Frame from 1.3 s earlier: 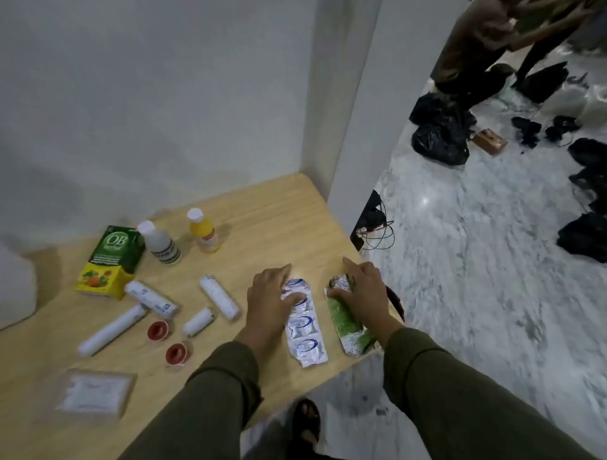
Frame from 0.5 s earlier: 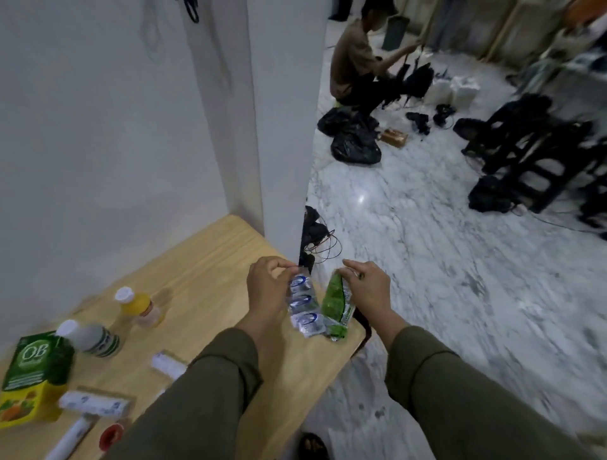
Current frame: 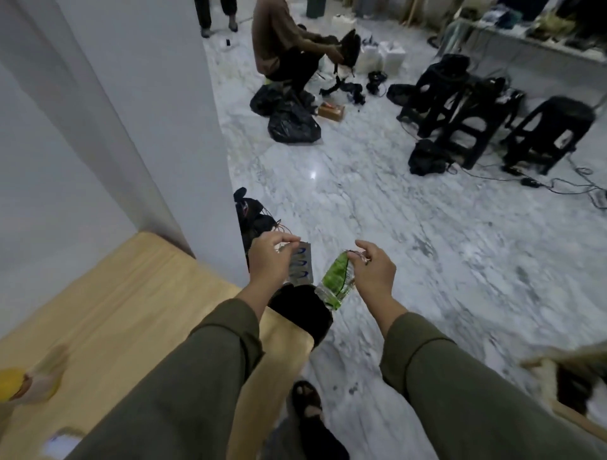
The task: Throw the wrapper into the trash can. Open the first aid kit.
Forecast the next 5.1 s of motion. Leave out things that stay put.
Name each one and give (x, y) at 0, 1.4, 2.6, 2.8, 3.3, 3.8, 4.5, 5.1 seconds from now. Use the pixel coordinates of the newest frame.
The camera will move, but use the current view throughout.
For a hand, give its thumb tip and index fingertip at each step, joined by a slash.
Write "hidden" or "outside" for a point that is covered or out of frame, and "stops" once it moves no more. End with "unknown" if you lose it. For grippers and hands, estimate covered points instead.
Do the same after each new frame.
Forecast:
silver and blue wrapper: (301, 265) (303, 304) hidden hidden hidden hidden hidden hidden
green wrapper: (336, 280) (297, 316) hidden hidden hidden hidden hidden hidden
left hand: (296, 242)/(300, 240) (297, 257)/(278, 224) outside outside unknown
right hand: (352, 251)/(356, 242) (317, 256)/(332, 236) outside outside outside outside outside unknown

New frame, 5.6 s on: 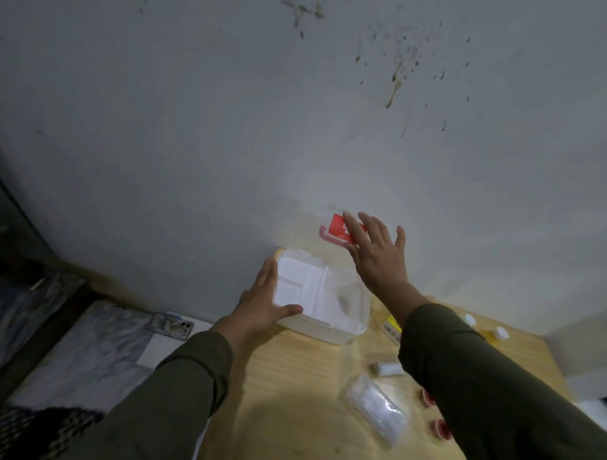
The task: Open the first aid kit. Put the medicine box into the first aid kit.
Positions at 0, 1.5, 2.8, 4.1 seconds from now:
first aid kit with red latch: (321, 292) (323, 293) (334, 295) (336, 296)
green and yellow medicine box: (392, 328) (392, 328) (388, 313) (395, 290)
left hand: (304, 307)/(273, 257) (304, 307)/(276, 259) (354, 320)/(306, 280) (333, 319)/(309, 259)
right hand: (346, 242)/(349, 213) (371, 263)/(382, 223) (399, 328)/(384, 283) (402, 306)/(423, 253)

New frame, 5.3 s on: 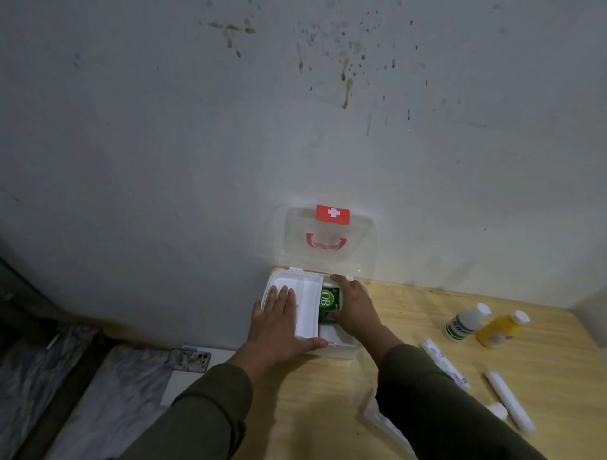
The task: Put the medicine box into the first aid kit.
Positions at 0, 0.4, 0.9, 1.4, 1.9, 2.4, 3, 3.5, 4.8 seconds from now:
clear bag of cotton swabs: (381, 419) (381, 419) (381, 419) (390, 415) (403, 389) (357, 314) (332, 321) (341, 321) (323, 332)
left hand: (324, 340)/(291, 285) (323, 339)/(291, 286) (321, 334)/(295, 292) (314, 332)/(292, 302) (317, 334)/(293, 302) (315, 333)/(293, 286) (313, 334)/(293, 288) (314, 333)/(293, 288) (459, 328)/(466, 300)
right hand: (330, 311)/(333, 274) (338, 294)/(344, 270) (380, 342)/(391, 313) outside/(410, 411) (421, 419)/(434, 373) (359, 325)/(371, 276) (320, 320)/(316, 302) (315, 306)/(315, 290) (514, 347)/(521, 319)

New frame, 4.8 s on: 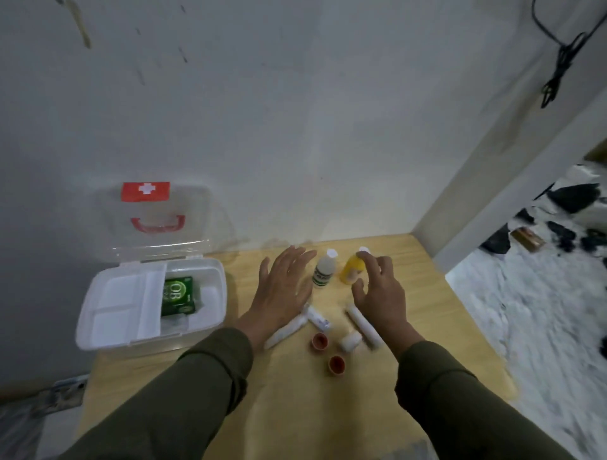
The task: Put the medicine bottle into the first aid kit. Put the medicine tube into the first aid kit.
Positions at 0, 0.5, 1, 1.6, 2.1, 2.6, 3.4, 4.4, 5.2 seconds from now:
white bottle with green label: (324, 268) (335, 264) (325, 267) (239, 231) (198, 261) (201, 276) (198, 276) (205, 268) (205, 268)
yellow bottle with white cap: (354, 267) (355, 265) (349, 265) (272, 255) (203, 286) (202, 296) (212, 295) stops
long white tube: (285, 331) (285, 331) (285, 331) (285, 331) (285, 331) (285, 331) (285, 331) (296, 323) (279, 312)
white tube with blue print: (317, 318) (317, 318) (317, 318) (317, 318) (317, 318) (317, 318) (317, 318) (312, 311) (311, 292)
left hand: (309, 278)/(312, 251) (333, 263)/(339, 245) (324, 256)/(331, 243) (236, 213)/(247, 198) (197, 242)/(211, 231) (199, 260)/(213, 254) (197, 260)/(210, 246) (304, 331)/(292, 307) (285, 305)/(280, 287)
right hand: (356, 281)/(357, 255) (362, 262)/(355, 249) (356, 260)/(352, 248) (283, 247)/(282, 228) (212, 275)/(207, 255) (210, 285)/(206, 268) (213, 294)/(216, 269) (308, 309)/(300, 285) (306, 290)/(301, 268)

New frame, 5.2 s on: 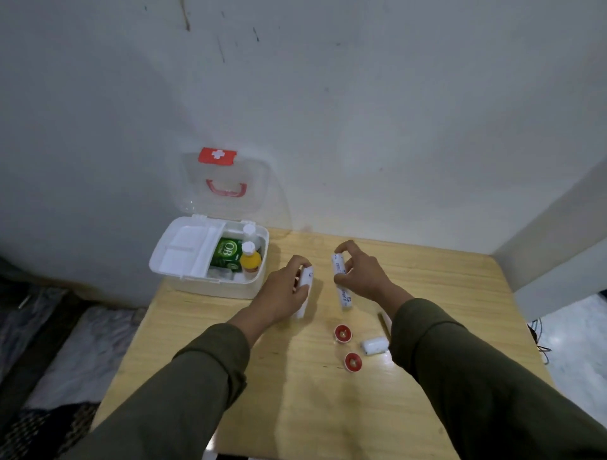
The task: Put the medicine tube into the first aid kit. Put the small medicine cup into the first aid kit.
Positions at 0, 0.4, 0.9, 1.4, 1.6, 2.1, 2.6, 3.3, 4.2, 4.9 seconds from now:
long white tube: (304, 289) (259, 246) (219, 246) (232, 265) stops
white tube with blue print: (341, 281) (300, 257) (246, 250) (243, 272) stops
small red cup: (342, 334) (342, 334) (342, 334) (342, 334) (342, 334) (342, 334) (342, 334) (338, 335) (201, 233) (175, 226)
small red cup: (353, 362) (353, 362) (353, 362) (353, 362) (353, 362) (353, 362) (353, 362) (350, 363) (230, 241) (187, 235)
left hand: (309, 283)/(309, 265) (269, 241)/(269, 220) (228, 247)/(226, 230) (231, 266)/(235, 265) (233, 266)/(239, 260) (243, 266)/(249, 249) (318, 321)/(324, 297) (340, 345)/(344, 326) (203, 245)/(207, 224) (176, 231)/(184, 214)
right hand: (335, 276)/(337, 254) (297, 253)/(307, 230) (242, 250)/(255, 230) (250, 269)/(253, 266) (248, 269)/(251, 264) (272, 283)/(272, 274) (340, 329)/(344, 304) (349, 372)/(354, 355) (225, 248)/(237, 231) (181, 236)/(198, 224)

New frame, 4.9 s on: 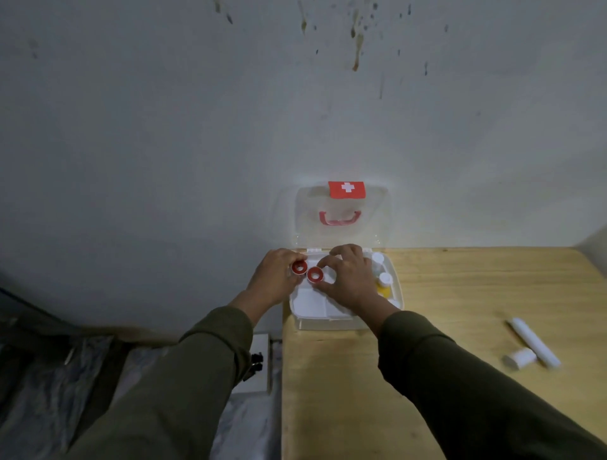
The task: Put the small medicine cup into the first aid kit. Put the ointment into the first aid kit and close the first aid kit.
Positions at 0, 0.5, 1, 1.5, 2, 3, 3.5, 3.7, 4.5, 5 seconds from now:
short white roll: (520, 359) (520, 359) (520, 359) (525, 357) (509, 337) (308, 295) (303, 304) (304, 305) (311, 309) (311, 309)
white ointment tube: (535, 342) (535, 342) (535, 342) (538, 339) (537, 324) (352, 271) (339, 281) (334, 283) (335, 288) (335, 288)
left hand: (306, 273)/(305, 254) (323, 251)/(322, 235) (475, 278)/(473, 257) (541, 367)/(516, 339) (517, 342)/(504, 331) (310, 300)/(307, 282) (310, 305)/(310, 291) (312, 306)/(310, 290) (319, 199)/(305, 183) (326, 225)/(312, 205)
right hand: (312, 278)/(320, 262) (342, 256)/(345, 243) (512, 291)/(511, 267) (537, 343)/(536, 318) (534, 333)/(534, 326) (339, 276)/(355, 252) (329, 278)/(352, 252) (329, 275)/(353, 253) (348, 196)/(369, 174) (353, 225)/(370, 202)

